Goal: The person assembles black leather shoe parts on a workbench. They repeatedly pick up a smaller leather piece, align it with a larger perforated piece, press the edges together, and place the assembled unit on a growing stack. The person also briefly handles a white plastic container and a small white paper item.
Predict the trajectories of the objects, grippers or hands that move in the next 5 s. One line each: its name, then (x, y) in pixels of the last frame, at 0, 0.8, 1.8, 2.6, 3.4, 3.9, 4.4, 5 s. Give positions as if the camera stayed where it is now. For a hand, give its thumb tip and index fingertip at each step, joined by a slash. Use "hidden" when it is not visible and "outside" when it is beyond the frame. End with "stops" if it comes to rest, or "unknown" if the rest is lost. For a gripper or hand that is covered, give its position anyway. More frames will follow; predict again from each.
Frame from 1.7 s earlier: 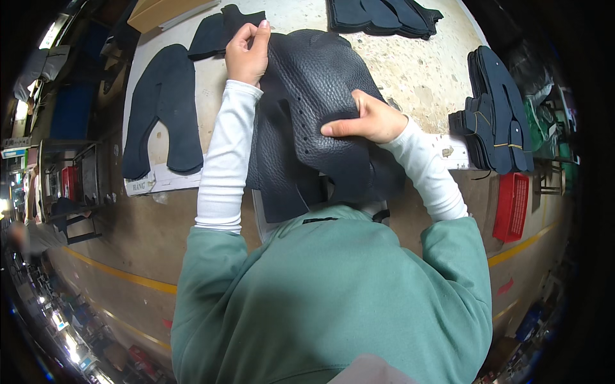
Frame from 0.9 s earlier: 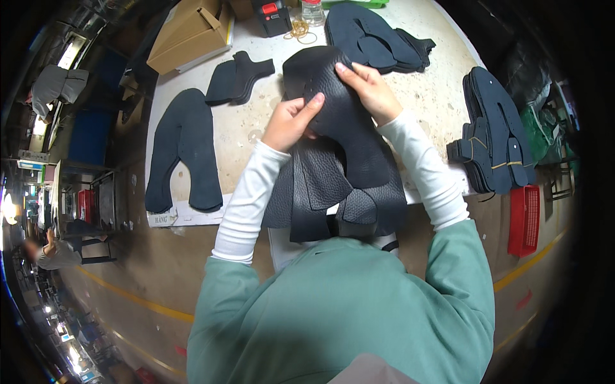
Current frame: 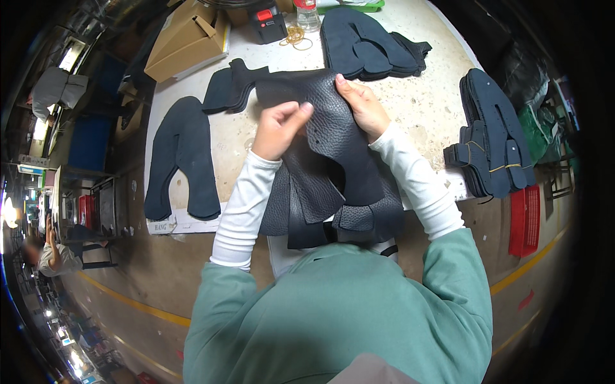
black perforated leather shoe upper: (325, 115) (317, 133) (317, 138) (317, 155) (330, 137) (335, 141) (346, 135) (348, 141)
left hand: (309, 111)/(310, 113) (297, 88)/(298, 86) (271, 75)/(266, 86) (265, 74)/(260, 87) (319, 95)/(327, 83) (335, 111)/(333, 108) (336, 170)/(332, 169) (328, 236)/(329, 237)
right hand: (339, 76)/(320, 90) (342, 113)/(343, 106) (312, 153)/(322, 135) (369, 257)/(381, 264) (333, 63)/(323, 62) (325, 84)/(328, 84) (343, 69)/(351, 68) (353, 70)/(358, 70)

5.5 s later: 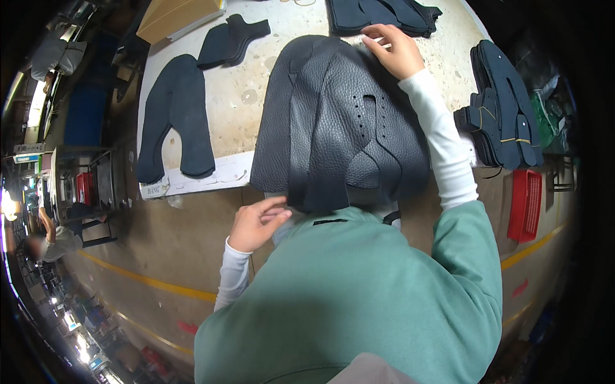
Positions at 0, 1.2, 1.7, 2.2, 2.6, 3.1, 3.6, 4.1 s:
black perforated leather shoe upper: (357, 101) (357, 48) (322, 81) (326, 78) (300, 46) (310, 84) (304, 83) (192, 41)
black perforated leather shoe upper: (300, 96) (355, 88) (266, 90) (266, 90) (266, 90) (266, 90) (309, 87) (186, 44)
left hand: (285, 214)/(283, 202) (299, 117)/(314, 104) (264, 141)/(248, 130) (296, 142)/(291, 115) (237, 143)/(215, 97) (253, 71)/(248, 57) (281, 61)/(270, 55) (97, 61)/(88, 26)
right hand: (365, 40)/(365, 29) (440, 77)/(410, 47) (394, 102)/(387, 77) (381, 78)/(358, 49) (390, 37)/outside (354, 93)/(343, 65) (358, 101)/(349, 66) (370, 80)/(366, 56)

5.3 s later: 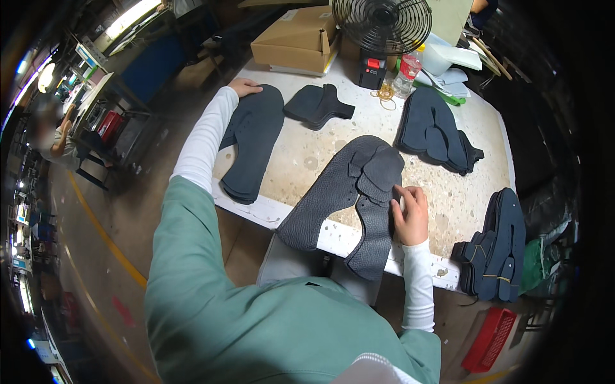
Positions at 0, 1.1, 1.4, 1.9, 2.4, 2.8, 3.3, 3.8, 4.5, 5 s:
black leather tongue piece: (384, 167) (384, 167) (384, 167) (384, 167) (384, 167) (381, 169) (343, 110) (368, 125) (389, 155) (307, 92)
black leather tongue piece: (373, 189) (373, 189) (373, 189) (373, 189) (373, 189) (373, 189) (376, 177) (408, 161) (393, 152) (309, 89)
left hand: (261, 91)/(258, 86) (264, 184)/(234, 152) (215, 162)/(191, 141) (223, 161)/(192, 132) (275, 171)/(263, 134) (383, 162)/(375, 149) (345, 102)/(353, 106) (364, 116)/(369, 115) (392, 148)/(395, 141) (305, 82)/(299, 75)
right hand: (395, 203)/(398, 187) (397, 205)/(399, 189) (396, 206)/(399, 190) (395, 207)/(398, 191) (410, 195)/(411, 178) (406, 149)/(403, 141) (388, 158)/(386, 147) (413, 151)/(416, 143) (404, 150)/(409, 136) (413, 151)/(410, 141)

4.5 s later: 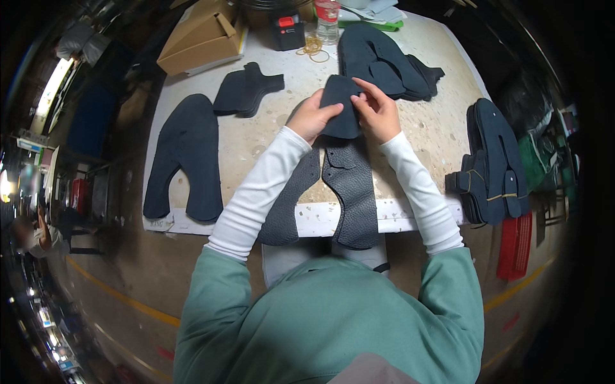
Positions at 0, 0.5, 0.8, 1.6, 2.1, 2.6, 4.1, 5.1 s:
black leather tongue piece: (338, 109) (231, 81) (235, 89) hidden hidden hidden hidden hidden
black leather tongue piece: (341, 106) (231, 78) (235, 87) (229, 92) stops
T-shaped black leather piece: (342, 156) (342, 156) (342, 156) (333, 145) (346, 93) (403, 78) (258, 80) (258, 85)
T-shaped black leather piece: hidden hidden hidden (333, 147) (346, 101) (339, 100) (259, 83) hidden
left hand: (338, 102)/(339, 92) (225, 72)/(217, 67) (228, 84)/(219, 82) (272, 70)/(270, 65) (298, 87)/(337, 88) (336, 116)/(335, 104) (253, 73)/(244, 68) (292, 83)/(283, 79)
right hand: (353, 98)/(353, 82) (363, 95)/(356, 85) (362, 98)/(355, 89) (328, 147)/(321, 123) (369, 89)/(366, 87) (423, 73)/(424, 69) (373, 98)/(376, 84) (373, 101)/(374, 89)

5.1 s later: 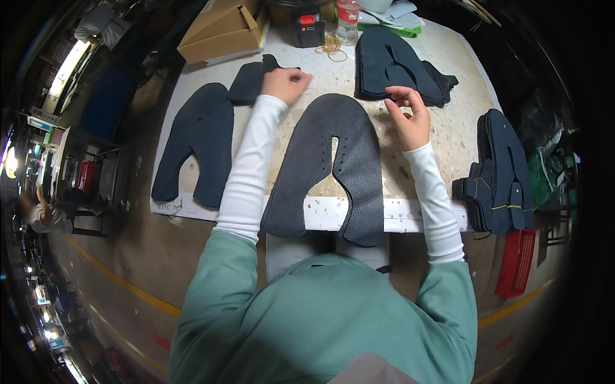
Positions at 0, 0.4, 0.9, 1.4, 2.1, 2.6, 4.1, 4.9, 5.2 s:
black perforated leather shoe upper: (333, 134) (333, 134) (335, 135) (355, 130) (418, 125) (345, 148) (350, 143) (348, 158) (348, 158)
left hand: (309, 79)/(300, 75) (275, 99)/(234, 64) (302, 94)/(287, 76) (303, 114)/(290, 118) (266, 196)/(267, 168) (263, 197)/(266, 172) (343, 100)/(347, 103) (336, 93)/(347, 108) (335, 92)/(344, 109)
right hand: (388, 103)/(389, 91) (387, 102)/(387, 91) (372, 116)/(370, 108) (386, 109)/(390, 99) (493, 119)/(490, 93) (389, 155)/(379, 135) (366, 97)/(358, 94) (370, 98)/(350, 112) (370, 97)/(348, 111)

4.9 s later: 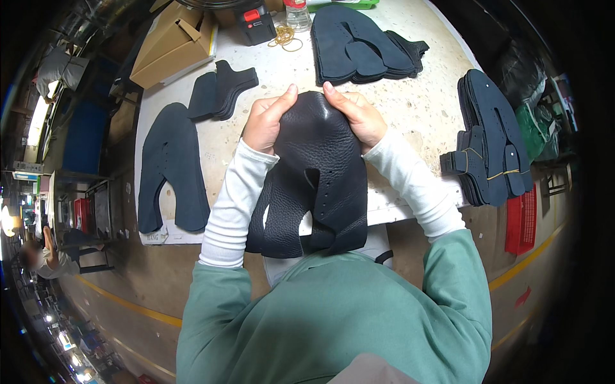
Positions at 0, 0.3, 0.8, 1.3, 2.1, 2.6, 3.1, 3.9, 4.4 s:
black perforated leather shoe upper: (315, 158) (315, 158) (312, 153) (308, 155) (302, 142) (300, 146) (302, 144) (301, 143) (322, 150)
left hand: (291, 88)/(306, 102) (290, 87)/(304, 104) (279, 93)/(297, 106) (276, 97)/(291, 112) (258, 96)/(269, 100) (255, 95)/(271, 99) (257, 96)/(273, 100) (248, 97)/(265, 99) (281, 98)/(288, 124)
right hand: (328, 86)/(309, 106) (328, 85)/(308, 106) (329, 87)/(304, 102) (333, 90)/(307, 119) (322, 94)/(305, 98) (326, 96)/(307, 118) (327, 93)/(308, 111) (338, 99)/(314, 123) (330, 98)/(322, 104)

